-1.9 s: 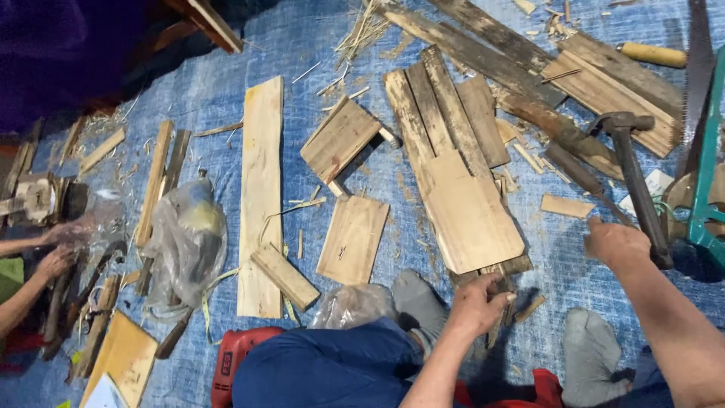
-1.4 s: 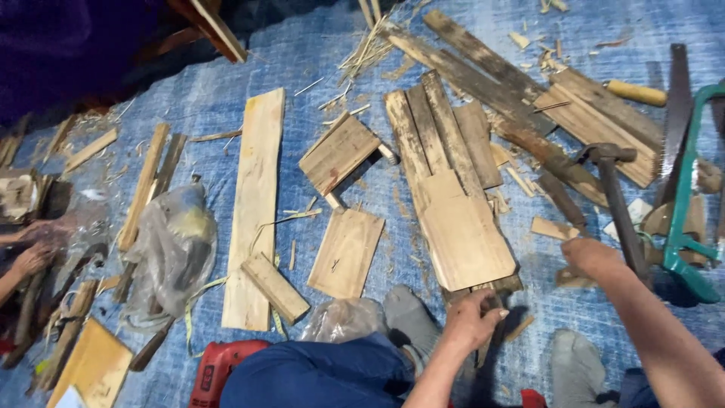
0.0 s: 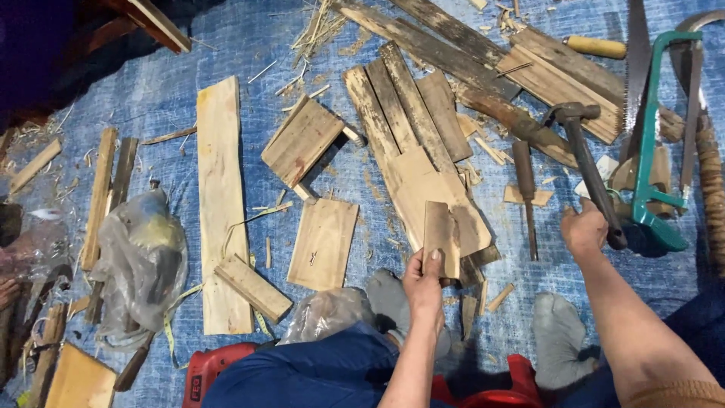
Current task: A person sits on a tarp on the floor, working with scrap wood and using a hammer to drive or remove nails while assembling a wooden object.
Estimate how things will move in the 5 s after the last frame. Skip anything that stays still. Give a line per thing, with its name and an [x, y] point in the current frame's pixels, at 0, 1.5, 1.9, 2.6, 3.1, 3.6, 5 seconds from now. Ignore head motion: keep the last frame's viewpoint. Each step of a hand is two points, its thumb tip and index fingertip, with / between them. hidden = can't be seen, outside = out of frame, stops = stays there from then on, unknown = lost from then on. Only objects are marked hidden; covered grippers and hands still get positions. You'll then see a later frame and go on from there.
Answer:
small dark-stained rectangular wood piece: [442, 239] [439, 246] [435, 244] [435, 238] [428, 253] [445, 263] [450, 241]
metal file with wooden handle: [527, 193] [519, 199] [501, 185] [535, 168] stops
left hand: [436, 254]/[436, 248] [429, 257]/[428, 255] [427, 257]/[426, 254] [425, 254]/[422, 249] [424, 251]/[416, 247] [440, 258]/[438, 255] [411, 261]/[411, 252]
right hand: [571, 210]/[582, 200] [511, 235]/[526, 237] [528, 227]/[533, 227] [449, 201]/[454, 225] [449, 218]/[450, 223] [450, 223]/[452, 236] [475, 225]/[480, 222]

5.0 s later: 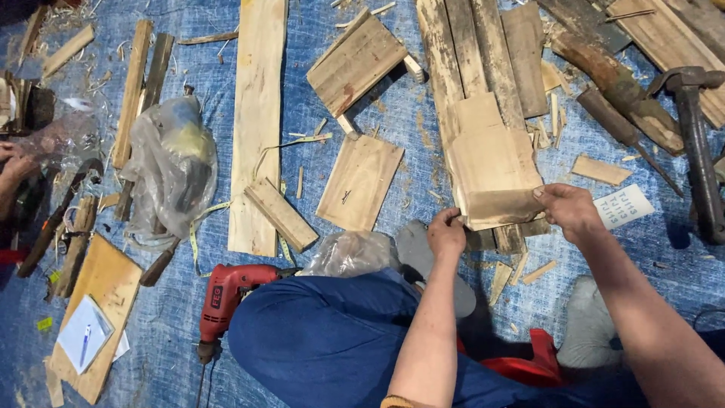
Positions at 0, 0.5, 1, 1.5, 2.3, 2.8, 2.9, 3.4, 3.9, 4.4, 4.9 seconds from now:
left hand: [456, 222]/[457, 213] [465, 224]/[458, 215] [467, 223]/[457, 218] [473, 218]/[456, 213] [486, 213]/[453, 198] [484, 214]/[451, 197] [485, 213]/[452, 196] [487, 213]/[454, 193] [473, 209]/[456, 201] [470, 211]/[458, 209] [472, 209]/[467, 200]
right hand: [539, 195]/[543, 191] [533, 197]/[533, 187] [529, 202]/[533, 189] [517, 206]/[528, 185] [510, 212]/[519, 194] [515, 209]/[522, 193] [515, 209]/[521, 192] [511, 209]/[519, 191] [527, 202]/[536, 191] [527, 204]/[530, 196] [546, 207]/[545, 206]

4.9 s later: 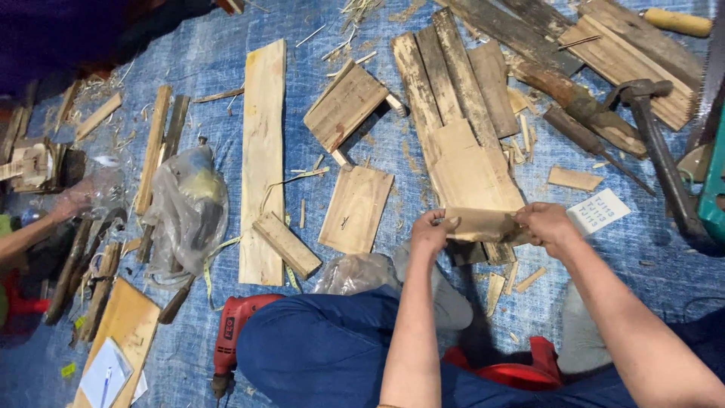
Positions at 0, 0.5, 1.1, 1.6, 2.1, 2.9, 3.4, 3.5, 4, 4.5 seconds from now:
small dark-stained rectangular wood piece: [481, 224] [505, 285] [501, 280] [515, 275] [496, 225] [483, 224] [490, 223] [488, 222] [501, 184] [502, 192]
left hand: [454, 224]/[449, 217] [495, 279]/[496, 263] [495, 278]/[490, 266] [503, 266]/[501, 255] [456, 190]/[469, 180] [477, 194]/[471, 202] [476, 202]/[473, 202] [477, 202]/[472, 201] [447, 202]/[467, 197] [472, 212]/[482, 203]
right hand: [521, 217]/[522, 217] [617, 221]/[628, 216] [579, 229]/[604, 213] [548, 206]/[551, 205] [501, 210]/[494, 209] [494, 195]/[494, 199] [498, 196]/[507, 199] [498, 196]/[508, 200] [533, 161]/[524, 165] [534, 160]/[520, 161]

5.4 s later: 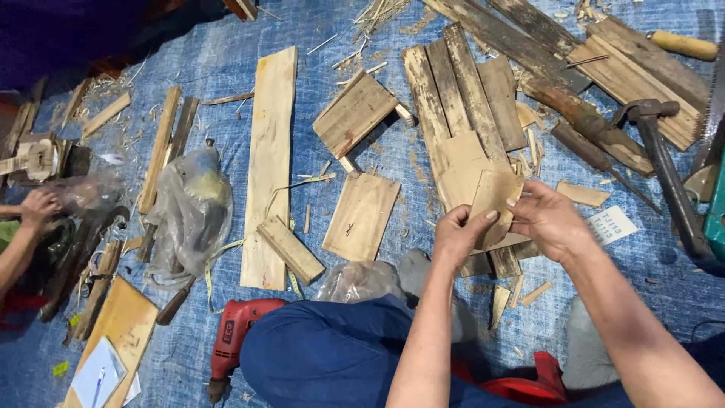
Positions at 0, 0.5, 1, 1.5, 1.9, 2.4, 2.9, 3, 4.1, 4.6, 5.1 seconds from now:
small dark-stained rectangular wood piece: [494, 209] [496, 217] [493, 227] [494, 221] [497, 219] [502, 218] [497, 219] [497, 220] [507, 226] [496, 234] [521, 227]
left hand: [492, 217]/[486, 221] [459, 196]/[469, 206] [487, 209]/[479, 218] [445, 208]/[447, 204] [447, 215]/[442, 202] [430, 222]/[426, 212] [406, 231]/[401, 223] [392, 237]/[388, 230] [348, 241]/[346, 237] [351, 220]/[346, 221] [386, 194]/[378, 194]
right hand: [510, 204]/[508, 186] [510, 205]/[511, 190] [503, 203]/[505, 201] [506, 195]/[506, 197] [512, 195]/[512, 196] [523, 200]/[518, 200] [518, 201]/[512, 201] [518, 202]/[513, 201] [528, 209]/[521, 211] [511, 215]/[511, 212] [532, 210]/[534, 202]

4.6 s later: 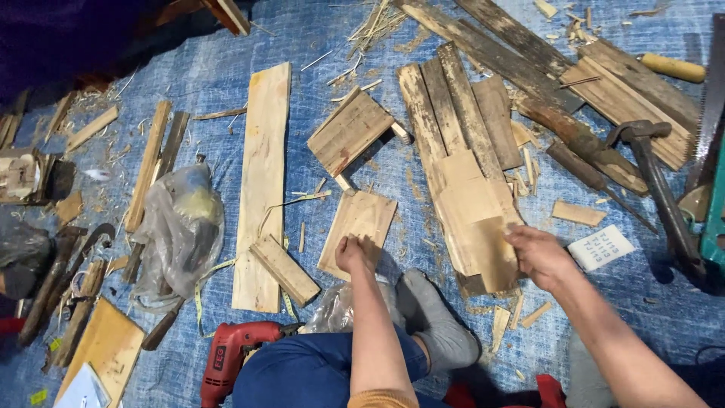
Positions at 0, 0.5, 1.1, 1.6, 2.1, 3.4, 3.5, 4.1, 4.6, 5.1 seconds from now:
small dark-stained rectangular wood piece: [496, 254] [535, 246] [591, 255] [613, 325] [590, 310] stops
small pale yellowish wood piece: [522, 134] [522, 134] [522, 134] [522, 134] [522, 134] [522, 134] [522, 134] [508, 140] [507, 140] [488, 137]
thin gray-brown board: [497, 121] [497, 121] [497, 121] [497, 121] [497, 121] [497, 121] [497, 121] [497, 121] [497, 121] [450, 127]
left hand: [350, 237]/[344, 239] [387, 212]/[379, 212] [419, 250]/[422, 243] [431, 257]/[438, 252] [440, 259]/[445, 253] [453, 264]/[457, 261] [454, 266]/[458, 262] [459, 268]/[460, 264] stops
right hand: [511, 234]/[511, 232] [531, 229]/[532, 222] [573, 234]/[573, 226] [599, 293]/[599, 294] [562, 249]/[565, 249] [515, 157]/[514, 144] [517, 157]/[514, 143] [519, 159]/[519, 153] [514, 157]/[515, 147] [493, 158]/[509, 148]

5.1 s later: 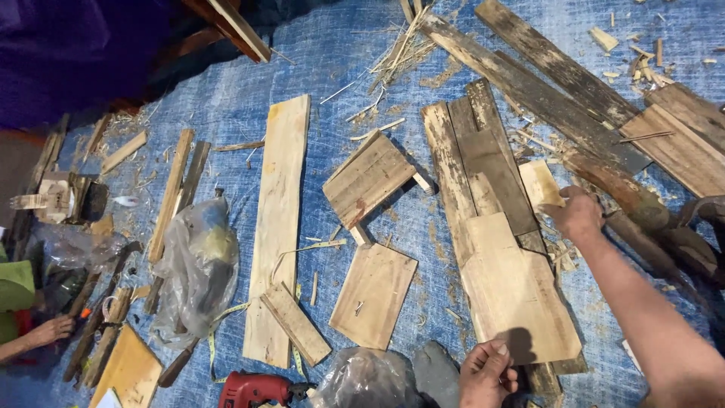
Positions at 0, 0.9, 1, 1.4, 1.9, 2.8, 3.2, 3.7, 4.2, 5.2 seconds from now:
small pale yellowish wood piece: [540, 186] [538, 202] [530, 216] [535, 315] [535, 361] outside stops
left hand: [502, 350]/[506, 346] [499, 347]/[505, 341] [496, 340]/[502, 334] [494, 343]/[479, 309] [479, 338]/[480, 329] [485, 339]/[484, 320] [496, 338]/[499, 326] [515, 348]/[511, 332] [487, 338]/[488, 326] [489, 333]/[487, 331]
right hand: [544, 208]/[564, 196] [560, 213]/[565, 199] [563, 221]/[565, 206] [588, 289]/[575, 270] [561, 345]/[553, 339] [545, 357]/[541, 349] [514, 357]/[508, 346] [518, 356]/[512, 348] [547, 345]/[542, 325] [576, 335]/[575, 326]

